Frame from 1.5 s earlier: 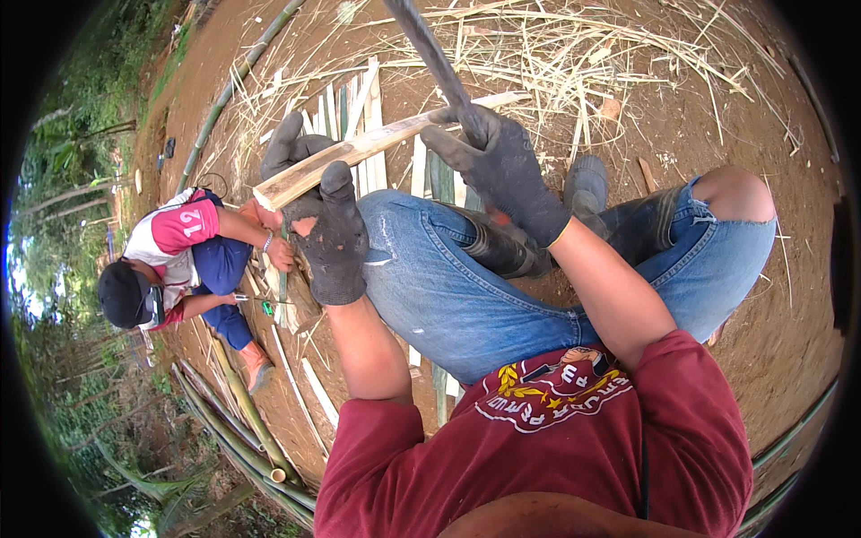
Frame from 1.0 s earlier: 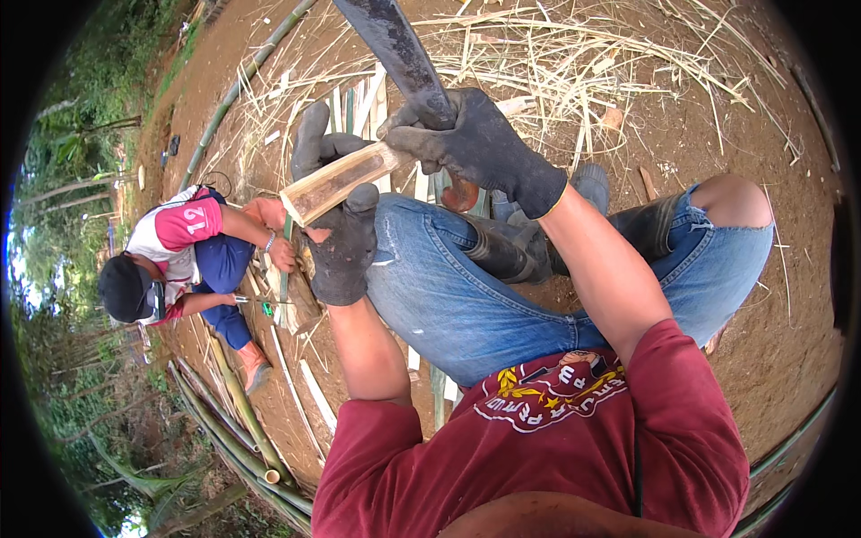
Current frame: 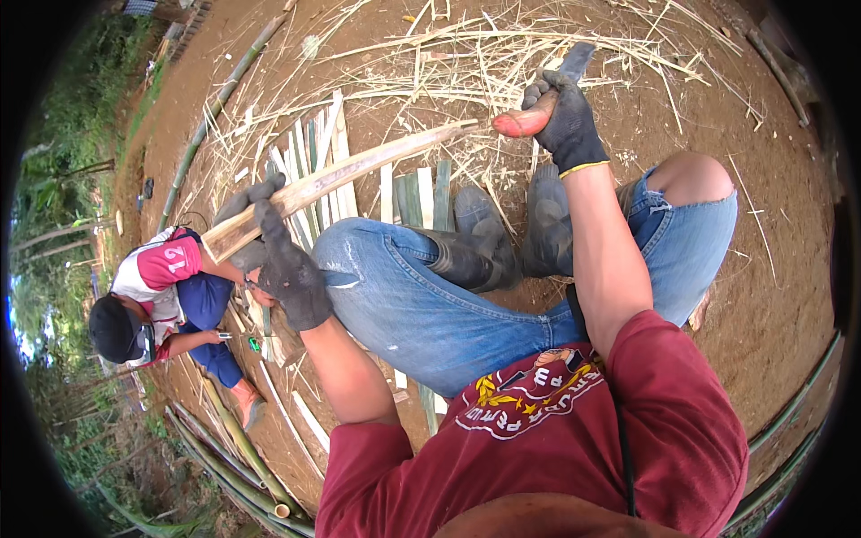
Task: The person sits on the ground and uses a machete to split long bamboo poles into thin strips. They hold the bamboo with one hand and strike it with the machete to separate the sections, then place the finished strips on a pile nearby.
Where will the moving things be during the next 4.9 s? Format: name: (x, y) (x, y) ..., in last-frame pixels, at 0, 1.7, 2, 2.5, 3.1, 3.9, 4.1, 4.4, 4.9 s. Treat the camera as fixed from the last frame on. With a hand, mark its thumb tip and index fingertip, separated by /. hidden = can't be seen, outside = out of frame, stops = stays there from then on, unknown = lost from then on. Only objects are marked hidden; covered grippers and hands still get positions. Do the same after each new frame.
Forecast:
machete with reddish handle: (554, 86) (373, 114) (312, 104) (467, 79) (370, 91) (535, 67) (561, 107) (544, 114) (551, 113)
green-backed bamboo strip: (343, 171) (302, 152) (282, 160) (299, 162) (291, 165) (300, 185) (331, 176) (330, 170) (340, 160)
left hand: (265, 206)/(248, 191) (235, 171)/(234, 174) (241, 168)/(236, 167) (239, 191)/(228, 184) (236, 185)/(225, 176) (208, 223)/(215, 215) (239, 194)/(236, 186) (234, 173)/(237, 182) (235, 166)/(240, 175)
right hand: (543, 70)/(535, 73) (393, 158)/(401, 148) (323, 147)/(329, 150) (455, 84)/(454, 93) (373, 142)/(376, 121) (524, 63)/(525, 75) (548, 109)/(569, 108) (452, 162)/(451, 138) (532, 94)/(522, 97)

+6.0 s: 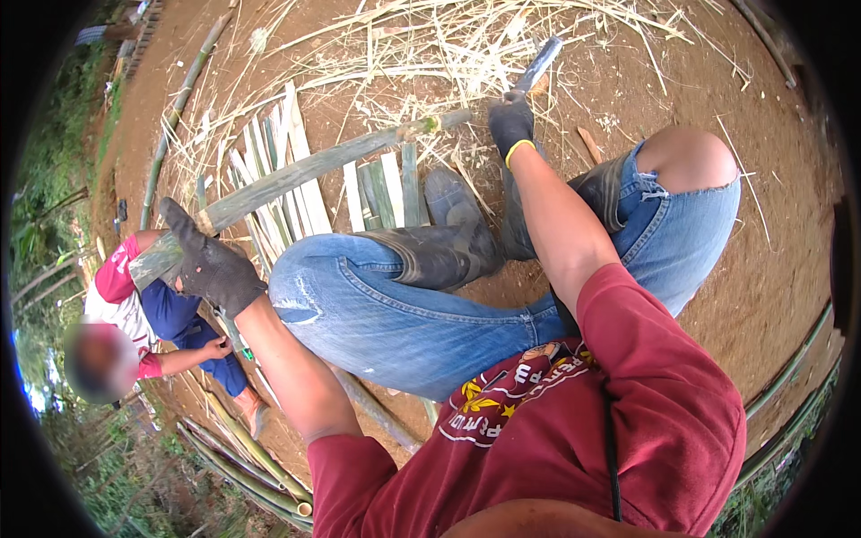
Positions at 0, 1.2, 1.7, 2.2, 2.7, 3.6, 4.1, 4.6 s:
green-backed bamboo strip: (309, 168) (165, 143) (74, 93) hidden hidden (325, 61) (284, 90) (113, 105)
left hand: (202, 217)/(167, 219) (120, 190)/(115, 166) (38, 172)/(50, 134) unknown
right hand: (488, 99)/(501, 99) (363, 126)/(360, 101) (310, 124)/(318, 142) (318, 97)/(312, 49) (328, 85)/(327, 22) (358, 11)/(277, 98) (314, 108)/(315, 125) (448, 145)/(446, 126)

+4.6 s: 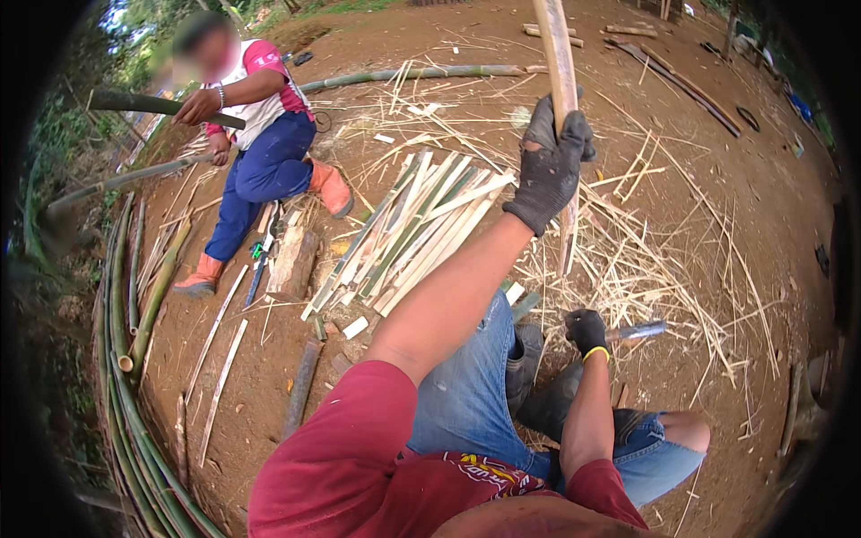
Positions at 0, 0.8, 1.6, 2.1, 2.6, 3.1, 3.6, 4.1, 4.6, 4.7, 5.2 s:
green-backed bamboo strip: (564, 101) (561, 87) (641, 70) (706, 122) (716, 217) (703, 249) (684, 247) (678, 248) (672, 229) (672, 226) (679, 215)
left hand: (572, 114)/(567, 99) (559, 110)/(568, 112) (682, 77)/(656, 89) (685, 177)/(677, 185) (694, 265)/(694, 264) (685, 281)/(685, 287) (679, 262)/(686, 282) (676, 250)/(684, 267) (664, 237)/(673, 252) (663, 235)/(672, 253) (658, 235)/(670, 272)
right hand: (556, 322)/(564, 310) (581, 309)/(594, 309) (578, 335)/(591, 316) (694, 253)/(693, 231) (734, 209)/(715, 207) (772, 180)/(751, 194) (787, 145)/(780, 168) (770, 188)/(745, 205) (757, 217)/(751, 222) (801, 222)/(789, 218) unknown

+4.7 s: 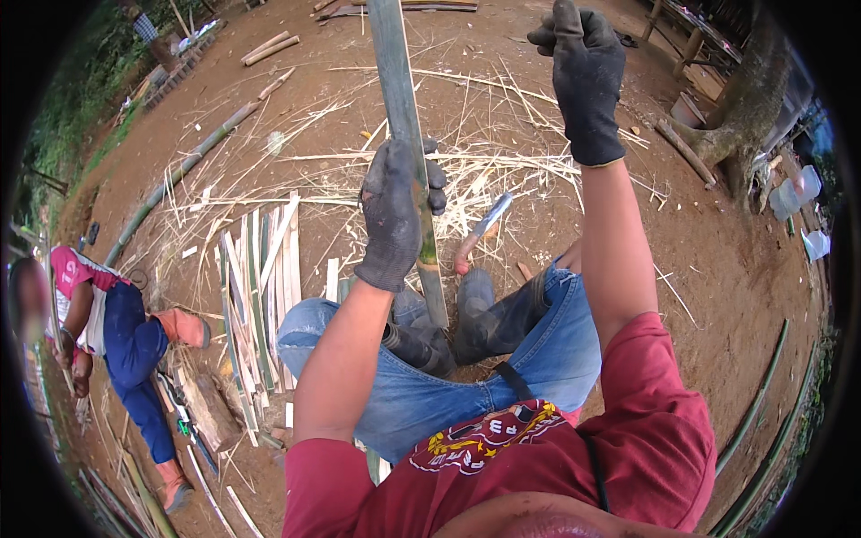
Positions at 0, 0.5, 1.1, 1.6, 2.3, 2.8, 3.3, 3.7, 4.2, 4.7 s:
green-backed bamboo strip: (405, 128) (402, 115) (400, 108) (395, 134) (384, 117) (416, 205) (399, 235) (401, 237) (392, 243) (389, 234)
left hand: (397, 143)/(429, 147) (391, 147)/(436, 162) (400, 155)/(468, 168) (380, 152)/(475, 161) (356, 147)/(473, 176) (386, 141)/(465, 166) (348, 118)/(416, 135) (353, 113)/(386, 140) (330, 120)/(363, 140) (320, 118)/(364, 139)
right hand: (532, 17)/(523, 26) outside outside outside/(379, 9) outside outside unknown

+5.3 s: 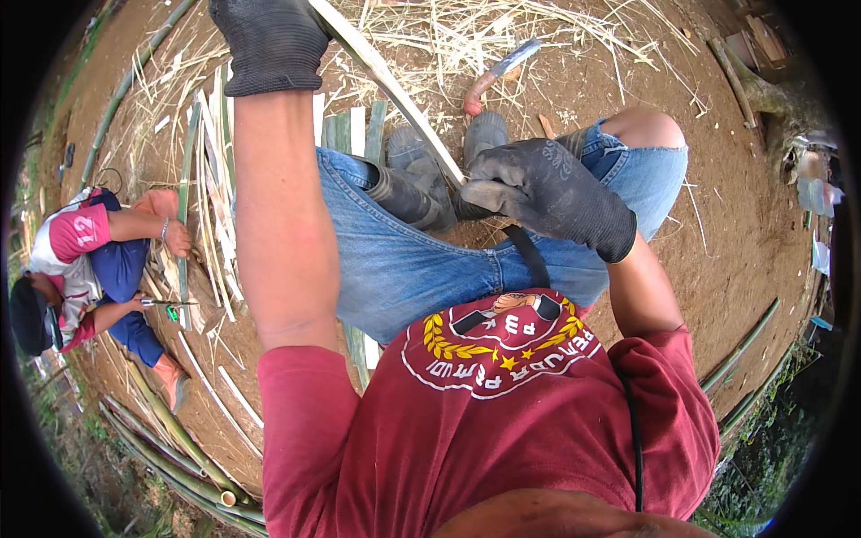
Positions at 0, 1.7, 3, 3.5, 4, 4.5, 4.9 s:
green-backed bamboo strip: (363, 54) (320, 30) hidden (285, 164) (350, 209) stops
right hand: (476, 200)/(470, 184) (391, 249)/(393, 230) (448, 212)/(455, 197) (461, 207)/(457, 189) (447, 209)/(447, 194) (444, 219)/(447, 200) (441, 219)/(451, 206)

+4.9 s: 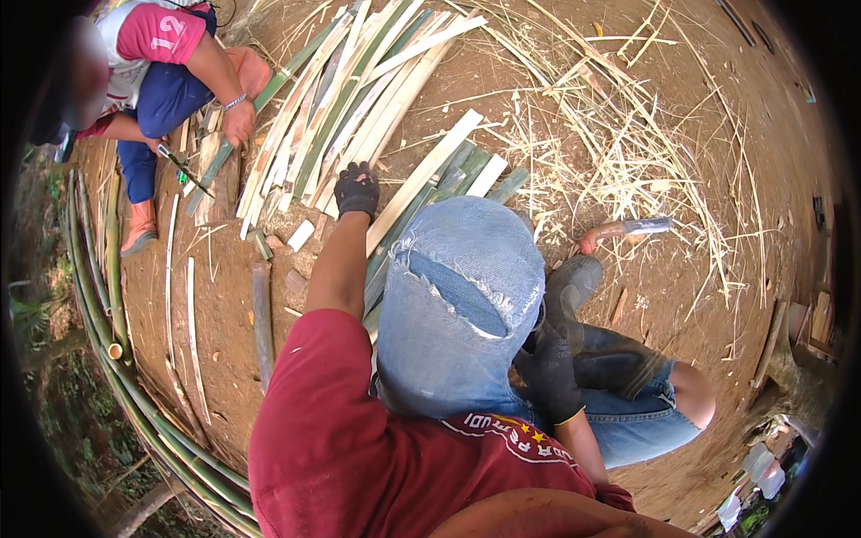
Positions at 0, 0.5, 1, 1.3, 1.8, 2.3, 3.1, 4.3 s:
brown bamboo strip: (394, 114) (409, 96) (408, 117) (421, 24) outside (600, 2) (671, 103) (663, 23)
left hand: (373, 174)/(362, 167) (371, 163)/(363, 168) (360, 219)/(343, 216) (346, 215)/(330, 218) (355, 208)/(339, 205) (351, 214)/(336, 213) (382, 229)/(366, 210) (380, 213)/(367, 207)
right hand: (506, 341)/(518, 332) (503, 342)/(521, 336) (505, 344)/(521, 339) (536, 326)/(545, 321) unknown

